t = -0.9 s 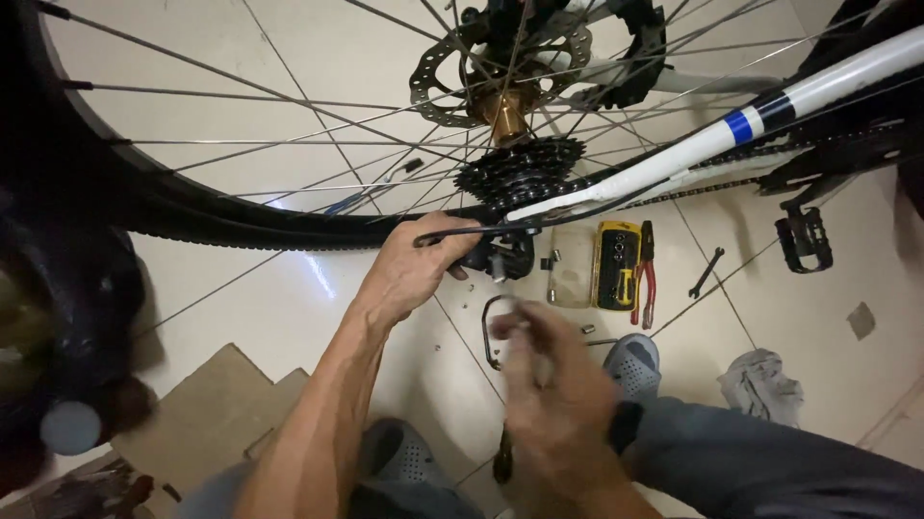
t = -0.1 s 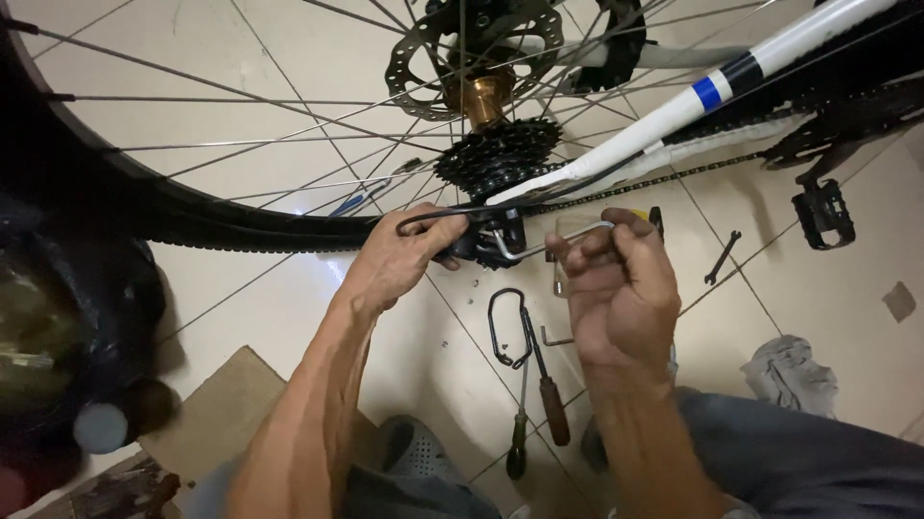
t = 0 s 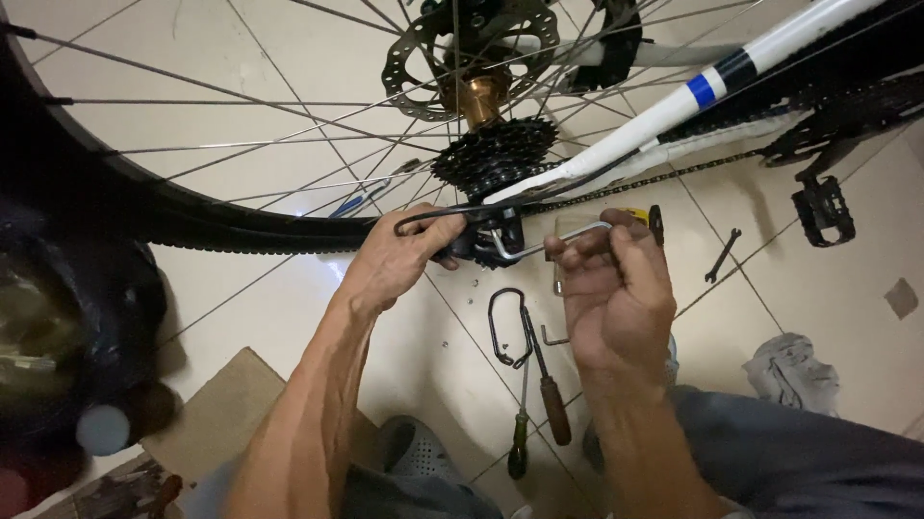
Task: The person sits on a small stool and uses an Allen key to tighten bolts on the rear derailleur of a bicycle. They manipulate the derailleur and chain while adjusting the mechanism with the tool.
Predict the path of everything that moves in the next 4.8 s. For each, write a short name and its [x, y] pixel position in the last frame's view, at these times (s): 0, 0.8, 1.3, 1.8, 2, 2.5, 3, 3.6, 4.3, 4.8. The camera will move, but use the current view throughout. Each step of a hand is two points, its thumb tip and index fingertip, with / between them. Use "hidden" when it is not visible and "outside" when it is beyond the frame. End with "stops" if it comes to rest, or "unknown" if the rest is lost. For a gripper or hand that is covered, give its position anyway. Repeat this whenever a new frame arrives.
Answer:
silver Allen key: [552, 242] [546, 246] [532, 252] [443, 279] [452, 281] [488, 301] [481, 352] [484, 355] [489, 360] [493, 357]
black rear derailleur: [487, 239] [485, 238] [485, 238] [485, 244] [481, 245] [484, 246] [487, 251] [499, 253] stops
small dark mounting bolt: hidden hidden hidden hidden hidden hidden [457, 313] [468, 336] [470, 342] [475, 339]
left hand: [466, 213]/[466, 224] [464, 215]/[473, 225] [468, 214]/[475, 220] [457, 213]/[453, 240] [453, 215]/[458, 240] [450, 220]/[470, 239] [454, 227]/[471, 247] [458, 228]/[481, 228] [463, 223]/[493, 243] [465, 230]/[493, 239]
right hand: [617, 239]/[607, 217] [614, 255]/[596, 233] [564, 256]/[545, 250] [396, 314]/[412, 292] [424, 328]/[435, 302] [506, 347]/[503, 313] [507, 395]/[494, 376] [480, 377]/[481, 370] [491, 395]/[486, 395] [491, 394]/[486, 393]

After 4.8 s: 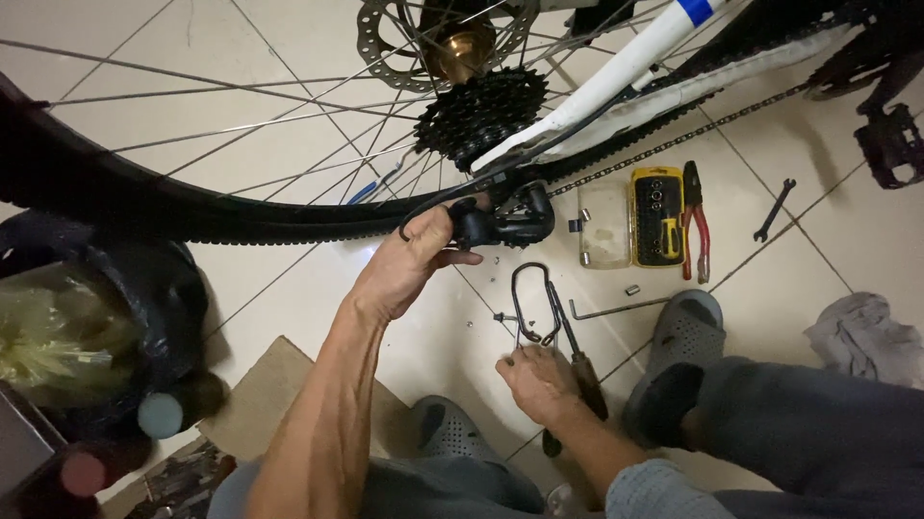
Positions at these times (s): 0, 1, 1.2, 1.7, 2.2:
silver Allen key: [518, 334] [517, 357] stops
black rear derailleur: [501, 221] [530, 219] [532, 222] [546, 214] [546, 219]
left hand: [452, 199]/[488, 208] [485, 222]/[516, 206] [486, 227]/[516, 206] [499, 231]/[524, 217] [497, 247]/[514, 219]
right hand: [517, 372]/[513, 370] [498, 259]/[533, 220] [502, 263]/[525, 216] [521, 257]/[537, 228] [520, 262]/[536, 216]

